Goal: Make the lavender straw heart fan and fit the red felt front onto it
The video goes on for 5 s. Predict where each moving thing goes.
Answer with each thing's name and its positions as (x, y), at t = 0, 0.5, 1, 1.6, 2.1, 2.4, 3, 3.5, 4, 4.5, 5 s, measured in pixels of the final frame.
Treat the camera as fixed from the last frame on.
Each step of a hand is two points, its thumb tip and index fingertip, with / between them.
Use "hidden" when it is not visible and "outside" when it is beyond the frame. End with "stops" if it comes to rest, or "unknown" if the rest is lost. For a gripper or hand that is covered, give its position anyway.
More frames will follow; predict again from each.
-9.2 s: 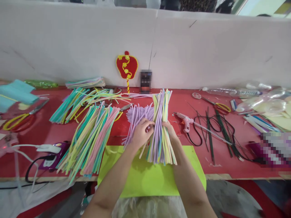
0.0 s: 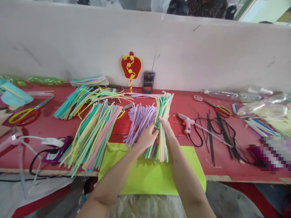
bundle of mixed pastel pipe cleaners: (161, 127) (166, 130) (162, 133) (162, 134) (162, 134) (161, 134) (162, 136) (164, 132) (163, 129) (160, 128) (159, 122)
left hand: (158, 132)/(158, 132) (154, 118)/(156, 117) (152, 111)/(153, 110) (150, 100)/(152, 103) (151, 101)/(156, 95) (150, 101)/(155, 95) (155, 107)/(163, 101) (160, 111)/(166, 111) (165, 117)/(168, 117) (168, 113)/(162, 108) (160, 106)/(159, 104)
right hand: (159, 116)/(155, 118) (168, 145)/(163, 130) (156, 125)/(154, 123) (153, 126)/(151, 123) (154, 127)/(154, 126) (153, 128)/(155, 126) unknown

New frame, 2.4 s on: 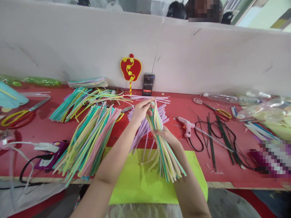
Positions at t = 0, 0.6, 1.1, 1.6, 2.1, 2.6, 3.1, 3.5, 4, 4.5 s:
bundle of mixed pastel pipe cleaners: (162, 139) (163, 141) (164, 137) (164, 134) (160, 132) (159, 126) (156, 125) stops
left hand: (150, 105)/(155, 99) (155, 111)/(163, 104) (160, 115)/(166, 115) (165, 121)/(169, 121) (169, 117)/(162, 112) (161, 110)/(160, 108) (155, 116)/(156, 110) (154, 116)/(155, 111) (160, 118)/(158, 108) (153, 121)/(156, 114)

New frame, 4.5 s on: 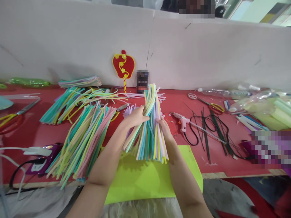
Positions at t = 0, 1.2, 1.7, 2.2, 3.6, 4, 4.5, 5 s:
bundle of mixed pastel pipe cleaners: (150, 124) (157, 123) (158, 122) (156, 122) (155, 121) (156, 121) (158, 119) (156, 120)
left hand: (148, 118)/(151, 111) (146, 112)/(148, 108) (144, 121)/(148, 119) (142, 118)/(147, 119) (155, 124)/(152, 111) (153, 126)/(153, 112) (155, 119)/(151, 108) (152, 123)/(151, 113)
right hand: (156, 119)/(154, 113) (166, 122)/(162, 117) (166, 121)/(164, 118) (166, 122)/(163, 117) (159, 120)/(159, 113) (160, 120)/(161, 111) (159, 121)/(161, 111) (160, 123)/(159, 113)

